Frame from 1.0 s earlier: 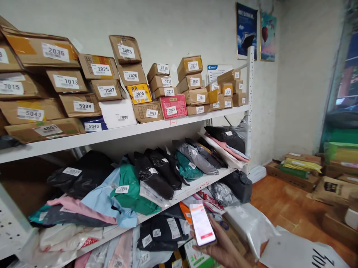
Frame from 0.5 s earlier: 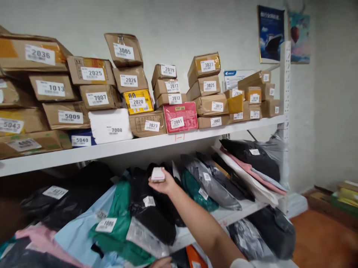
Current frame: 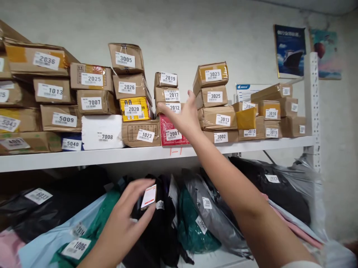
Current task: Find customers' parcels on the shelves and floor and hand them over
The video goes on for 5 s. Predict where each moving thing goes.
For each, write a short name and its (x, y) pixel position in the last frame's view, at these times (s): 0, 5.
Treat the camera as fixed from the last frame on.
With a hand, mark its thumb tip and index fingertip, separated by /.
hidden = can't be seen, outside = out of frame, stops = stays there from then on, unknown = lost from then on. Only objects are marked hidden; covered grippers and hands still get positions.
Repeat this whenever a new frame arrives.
left hand: (152, 207)/(153, 186) (249, 158)/(227, 129)

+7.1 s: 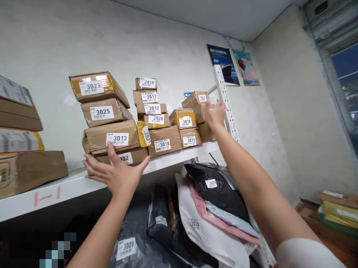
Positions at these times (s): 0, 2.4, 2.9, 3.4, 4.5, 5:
smartphone: (56, 255) (56, 255) (56, 255) (46, 263) hidden hidden
stack of four taped boxes (3023, 3025, 3013, 3002): (106, 121) (50, 128) (39, 132) stops
cluster of small brown and yellow boxes (3010, 3015, 3016 and others): (182, 128) (157, 130) (153, 130) stops
left hand: (149, 157)/(109, 143) (86, 180)/(32, 166) unknown
right hand: (205, 101)/(213, 101) (181, 127)/(188, 132) outside outside unknown

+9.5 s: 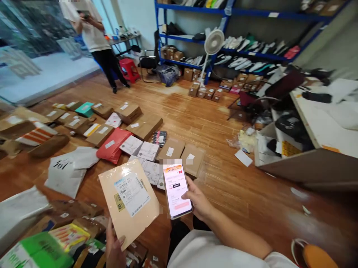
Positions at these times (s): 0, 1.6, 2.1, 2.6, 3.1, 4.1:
smartphone: (177, 190) outside outside outside outside outside
right hand: (182, 199)/(177, 178) outside outside outside outside outside

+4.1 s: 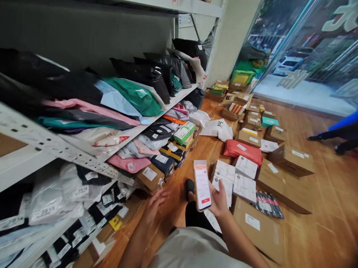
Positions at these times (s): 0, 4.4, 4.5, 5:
smartphone: (202, 186) (174, 136) (178, 136) (191, 140)
left hand: (164, 196)/(166, 188) (146, 143)/(142, 140) (138, 150)/(134, 149) (131, 158)/(128, 161)
right hand: (218, 179)/(202, 178) (173, 134)/(170, 137) (176, 133)/(174, 136) (191, 136)/(188, 138)

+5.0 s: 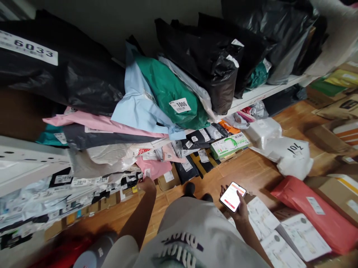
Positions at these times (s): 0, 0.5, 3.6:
smartphone: (232, 197) (228, 194) (217, 191)
pink plastic mailer bag: (152, 166) (155, 164) (161, 158)
left hand: (146, 174)/(142, 175) (155, 167)/(155, 168) (163, 146)/(159, 147)
right hand: (235, 190)/(228, 186) (230, 188)/(223, 185) (217, 185)/(213, 184)

